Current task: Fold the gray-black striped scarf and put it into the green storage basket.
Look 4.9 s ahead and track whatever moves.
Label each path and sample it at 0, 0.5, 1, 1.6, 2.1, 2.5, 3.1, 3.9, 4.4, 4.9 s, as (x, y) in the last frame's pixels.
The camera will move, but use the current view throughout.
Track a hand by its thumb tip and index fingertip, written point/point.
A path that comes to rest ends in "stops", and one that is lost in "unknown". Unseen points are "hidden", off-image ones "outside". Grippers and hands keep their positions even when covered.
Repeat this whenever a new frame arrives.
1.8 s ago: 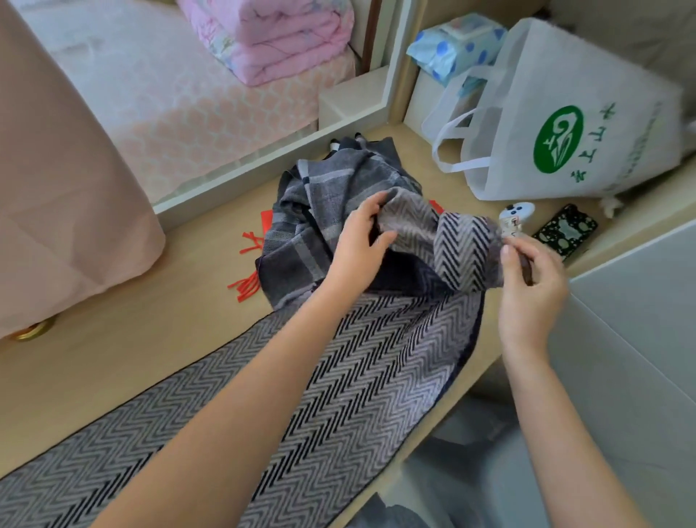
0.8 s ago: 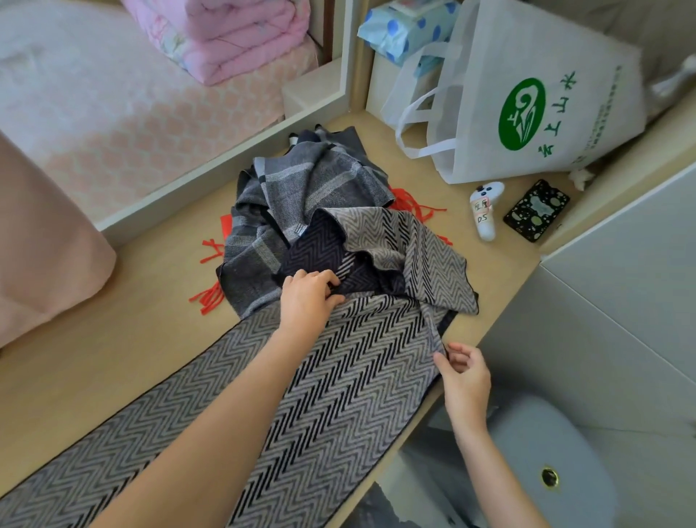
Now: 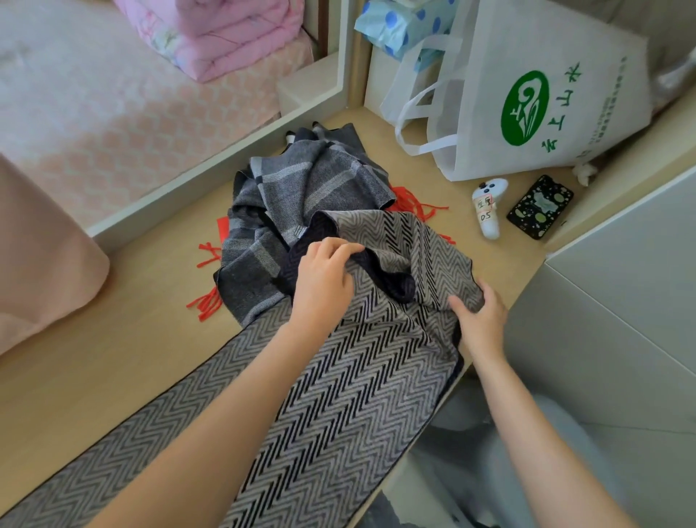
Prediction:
gray-black herringbone striped scarf: (326, 381) (342, 367) (336, 362) (327, 370) (306, 385) (287, 420) (215, 452) (161, 514) outside outside
left hand: (339, 270)/(357, 246) (379, 281)/(384, 262) (338, 208)/(350, 209) (348, 237)/(342, 210) (302, 263)/(306, 262) (272, 324)/(275, 317) (297, 360)/(295, 356) outside outside outside
right hand: (451, 294)/(478, 278) (476, 292)/(482, 295) (508, 297)/(510, 305) (443, 262)/(460, 249) (415, 360)/(422, 363) (387, 319)/(398, 304) (303, 457)/(305, 456) (233, 367)/(204, 351) (178, 357)/(180, 355) (128, 393)/(130, 389)

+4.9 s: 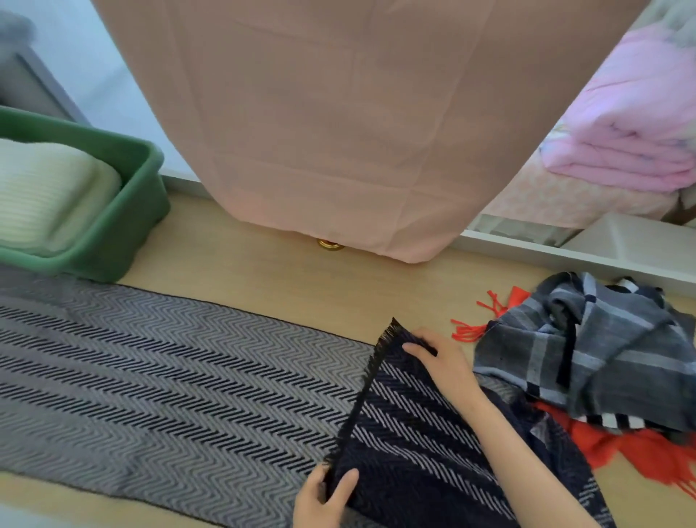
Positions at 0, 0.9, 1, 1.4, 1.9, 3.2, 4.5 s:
gray-black herringbone striped scarf: (283, 414) (49, 395) outside outside outside (15, 390) (124, 387)
left hand: (361, 471)/(352, 468) outside outside outside outside outside (101, 337)/(103, 315)
right hand: (404, 341)/(401, 338) (34, 286)/(43, 280) outside outside outside (29, 356)/(49, 320) (191, 325)/(198, 316)

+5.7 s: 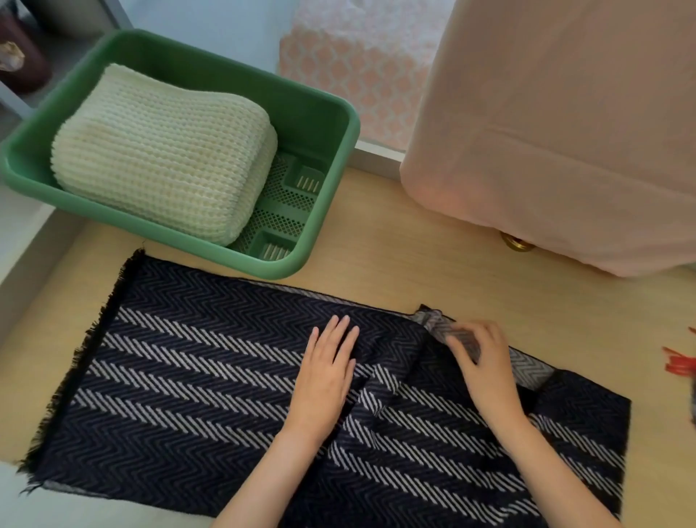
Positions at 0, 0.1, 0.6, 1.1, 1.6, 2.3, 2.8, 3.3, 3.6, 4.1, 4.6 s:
gray-black herringbone striped scarf: (353, 414) (348, 413) (356, 413) (370, 410) (393, 416) (370, 421) (372, 418) (385, 418) (382, 417) (377, 415) (380, 407)
left hand: (352, 356)/(353, 327) (363, 352)/(361, 322) (368, 345)/(360, 308) (363, 339)/(356, 302) (395, 360)/(390, 329) (391, 358)/(390, 326) (391, 357)/(390, 325) (396, 360)/(393, 326) (407, 329)/(408, 301) (406, 301)/(408, 300) (449, 387)/(443, 356)
right hand: (446, 337)/(447, 328) (451, 365)/(456, 352) (495, 332)/(504, 334) (506, 354)/(529, 351) (613, 467)/(616, 489) (547, 420)/(547, 407) (553, 395)/(554, 402) (604, 398)/(606, 403) (594, 386)/(599, 388) (517, 355)/(526, 342) (495, 453)/(524, 445)

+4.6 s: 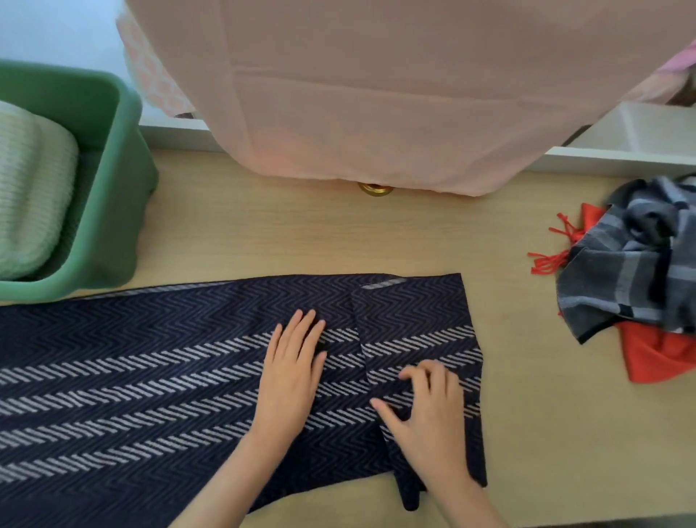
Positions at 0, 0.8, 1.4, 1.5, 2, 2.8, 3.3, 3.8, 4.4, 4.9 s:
gray-black herringbone striped scarf: (250, 392) (308, 374) (325, 366) (320, 369) (325, 371) (330, 372) (343, 380) (344, 378) (353, 375) (365, 375)
left hand: (321, 350)/(317, 321) (333, 358)/(330, 322) (388, 439)/(381, 395) (390, 471)/(387, 426) (402, 450)/(384, 451) (390, 459)/(390, 413) (433, 467)/(422, 461) (434, 490)/(423, 485) (448, 422)/(436, 384) (474, 372)/(468, 331)
right hand: (375, 399)/(402, 383) (535, 357)/(534, 357) (539, 450)/(550, 429) (541, 460)/(562, 437) (555, 464)/(583, 468) (620, 470)/(627, 456) (536, 464)/(545, 445) (547, 488)/(536, 482) (583, 372)/(581, 378) (583, 311)/(578, 314)

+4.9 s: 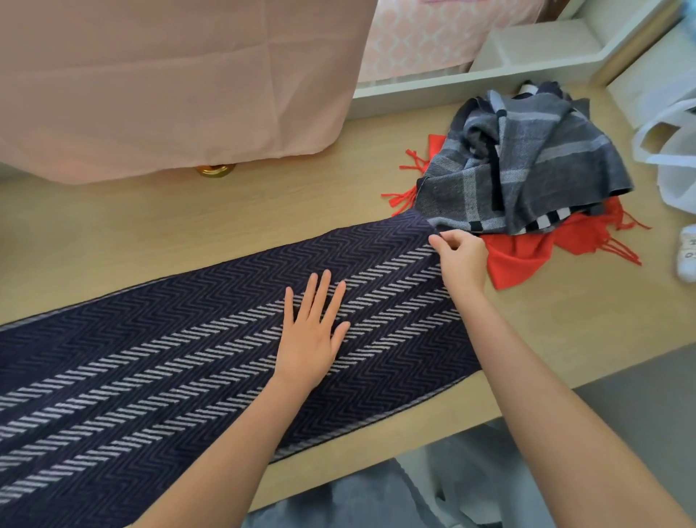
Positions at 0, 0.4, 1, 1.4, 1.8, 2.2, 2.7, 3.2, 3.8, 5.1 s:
gray-black herringbone striped scarf: (234, 354) (240, 357) (255, 348) (255, 346) (246, 357) (195, 375) outside outside outside (82, 408)
left hand: (345, 321)/(336, 285) (352, 310)/(344, 275) (374, 286)/(364, 246) (417, 304)/(405, 282) (414, 320)/(401, 301) (366, 325)/(368, 321) (83, 459)/(74, 465) outside outside (31, 472)/outside
right hand: (432, 236)/(432, 240) (431, 274)/(438, 274) (413, 225)/(419, 228) (440, 288)/(440, 292) (413, 255)/(421, 250) (357, 216)/(359, 192) (110, 317)/(107, 315) outside outside (21, 412)/(12, 365)

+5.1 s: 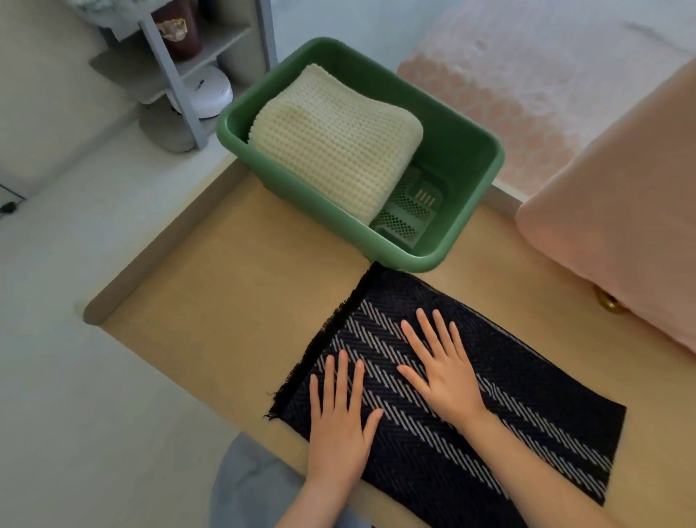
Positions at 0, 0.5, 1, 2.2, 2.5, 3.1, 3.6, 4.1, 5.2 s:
gray-black herringbone striped scarf: (446, 403) (531, 428) (530, 434) (527, 423) (534, 426) (548, 417) (490, 389) (483, 383) (520, 388)
left hand: (378, 406)/(353, 366) (472, 415)/(444, 371) (520, 385)/(513, 345) outside outside (525, 456)/(556, 452) (416, 386)/(412, 351) (443, 403)/(437, 362) (462, 443)/(451, 432)
right hand: (400, 361)/(407, 321) (495, 376)/(504, 336) (625, 431)/(650, 408) (695, 465)/outside outside (636, 352)/(646, 361) (481, 312)/(483, 291) (498, 382)/(524, 346) (572, 493)/(553, 469)

